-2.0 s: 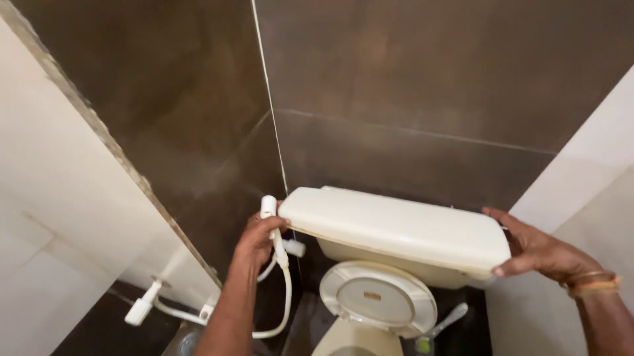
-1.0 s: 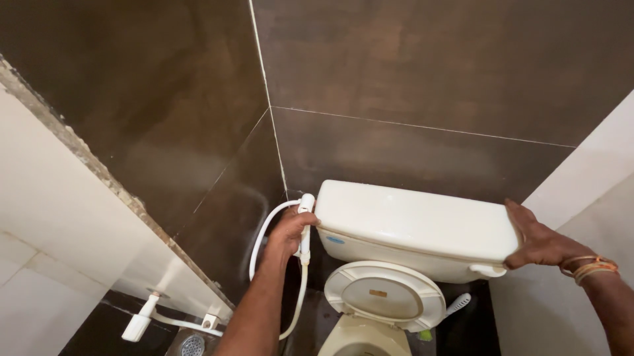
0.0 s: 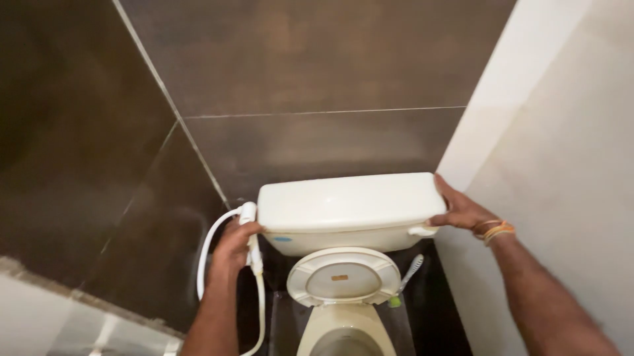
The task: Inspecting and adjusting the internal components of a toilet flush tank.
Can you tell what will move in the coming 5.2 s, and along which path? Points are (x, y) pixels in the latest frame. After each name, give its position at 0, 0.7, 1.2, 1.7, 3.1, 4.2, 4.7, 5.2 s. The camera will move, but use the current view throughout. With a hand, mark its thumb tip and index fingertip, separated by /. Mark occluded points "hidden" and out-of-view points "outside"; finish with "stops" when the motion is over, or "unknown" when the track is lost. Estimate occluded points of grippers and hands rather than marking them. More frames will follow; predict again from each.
white toilet tank lid: (349, 202) (350, 200) (351, 198) (354, 198) (354, 204) (352, 206) (357, 203) (362, 201)
white handheld bidet sprayer: (251, 231) (254, 230) (256, 232) (258, 234) (269, 211) (287, 209) stops
left hand: (262, 228)/(261, 213) (264, 229)/(262, 211) (268, 231)/(267, 215) (267, 232)/(268, 215) (285, 207)/(273, 202) (291, 207)/(273, 188) (290, 217)/(275, 190) (292, 215)/(280, 187)
right hand: (431, 225)/(435, 175) (429, 218)/(440, 179) (425, 216)/(437, 183) (427, 216)/(439, 184) (376, 202)/(395, 169) (331, 239)/(324, 181) (298, 241)/(284, 180) (310, 241)/(291, 179)

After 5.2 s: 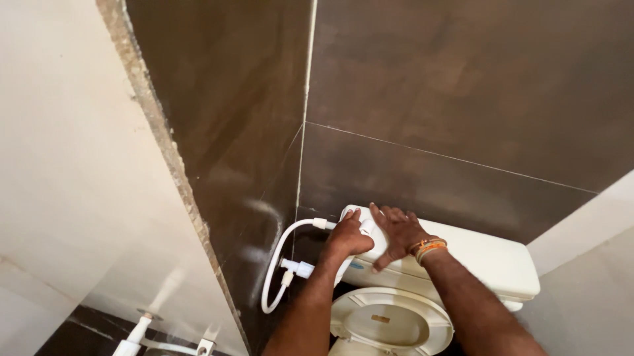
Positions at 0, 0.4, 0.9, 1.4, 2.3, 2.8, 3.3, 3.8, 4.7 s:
white toilet tank lid: (443, 251) (440, 253) (433, 250) (432, 250) (487, 182) (481, 163) (459, 153) (467, 158) (468, 168)
white handheld bidet sprayer: (363, 231) (362, 234) (340, 236) (342, 234) (346, 184) (355, 169) (361, 151) (366, 169) (387, 176)
left hand: (364, 240)/(355, 208) (364, 237)/(357, 209) (354, 239)/(350, 227) (357, 235)/(352, 226) (361, 190)/(358, 178) (362, 180)/(365, 170) (365, 167)/(370, 155) (386, 176)/(378, 159) (418, 178)/(379, 161)
right hand: (379, 273)/(373, 205) (404, 280)/(408, 212) (506, 262)/(527, 265) (505, 264)/(515, 275) (562, 211)/(605, 183) (553, 196)/(563, 189) unknown

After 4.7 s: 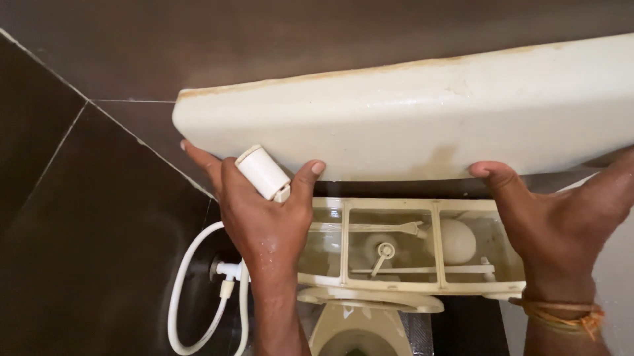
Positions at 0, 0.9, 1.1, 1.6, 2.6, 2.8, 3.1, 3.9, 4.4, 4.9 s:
white toilet tank lid: (416, 119) (411, 120) (415, 117) (427, 113) (418, 118) (422, 115) (424, 116) (436, 130) (428, 153) (432, 153)
white handheld bidet sprayer: (266, 178) (281, 189) (310, 187) (312, 177) (309, 180) stops
left hand: (323, 164)/(250, 149) (328, 178)/(259, 167) (347, 181)/(286, 168) (342, 167)/(288, 159) (337, 173)/(285, 162) (335, 172)/(284, 161) (336, 175)/(286, 163) (339, 180)/(283, 158) (341, 183)/(298, 165) (338, 189)/(297, 166)
right hand: (481, 172)/(593, 136) (481, 176)/(611, 135) (488, 178)/outside (392, 244)/(376, 236) (468, 217)/(462, 205) (454, 236)/(460, 230) (449, 241)/(456, 222) (317, 232)/(318, 221) (295, 225)/(290, 208) (295, 220)/(288, 200)

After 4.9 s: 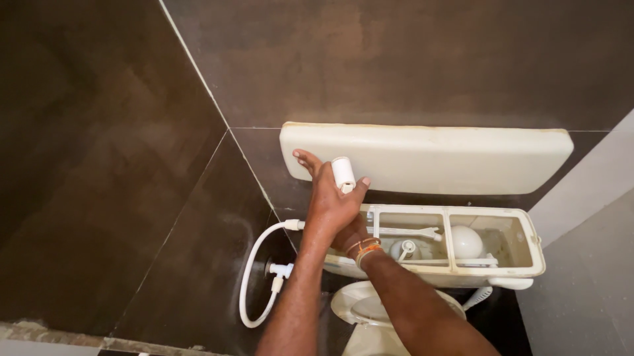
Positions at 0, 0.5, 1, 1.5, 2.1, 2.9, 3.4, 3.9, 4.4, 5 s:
white toilet tank lid: (426, 159) (427, 157) (415, 149) (406, 148) (399, 153) (396, 154) (405, 153) (410, 153) stops
white handheld bidet sprayer: (344, 176) (342, 175) (339, 168) (339, 162) (337, 166) (337, 166) (343, 167) stops
left hand: (366, 181)/(339, 169) (363, 182)/(340, 169) (361, 174)/(334, 159) (361, 170)/(335, 152) (357, 173)/(329, 159) (358, 174)/(331, 159) (357, 176)/(343, 165) stops
right hand: (328, 228)/(323, 212) (327, 229)/(321, 214) (360, 229)/(355, 222) (468, 234)/(462, 230) (472, 252)/(478, 245) (470, 248)/(476, 239) (471, 246)/(478, 237) (409, 240)/(403, 236) (406, 243)/(405, 239) (400, 256)/(383, 246)

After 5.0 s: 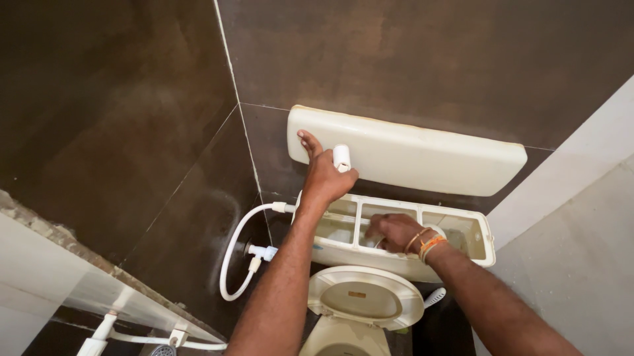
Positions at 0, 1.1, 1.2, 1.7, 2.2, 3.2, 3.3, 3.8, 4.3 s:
right hand: (383, 247)/(368, 237) (378, 250)/(370, 253) (373, 249)/(368, 253) (365, 248)/(365, 247) (339, 219)/(336, 218) (337, 218)/(333, 210) (337, 217)/(333, 208) (336, 218)/(332, 214) (336, 217)/(331, 214)

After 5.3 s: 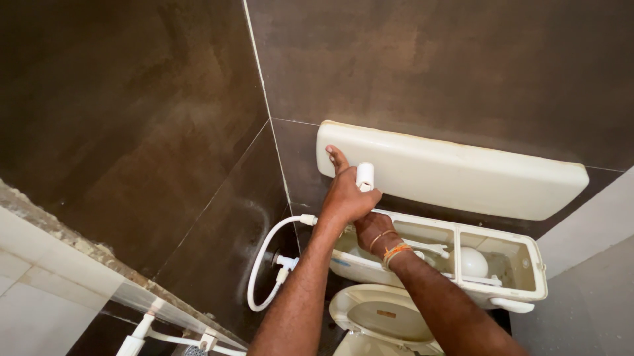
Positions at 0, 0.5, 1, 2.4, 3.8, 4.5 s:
right hand: (361, 229)/(356, 225) (361, 229)/(355, 227) (362, 230)/(358, 225) (349, 226)/(349, 225) (342, 232)/(339, 217) (342, 233)/(338, 219)

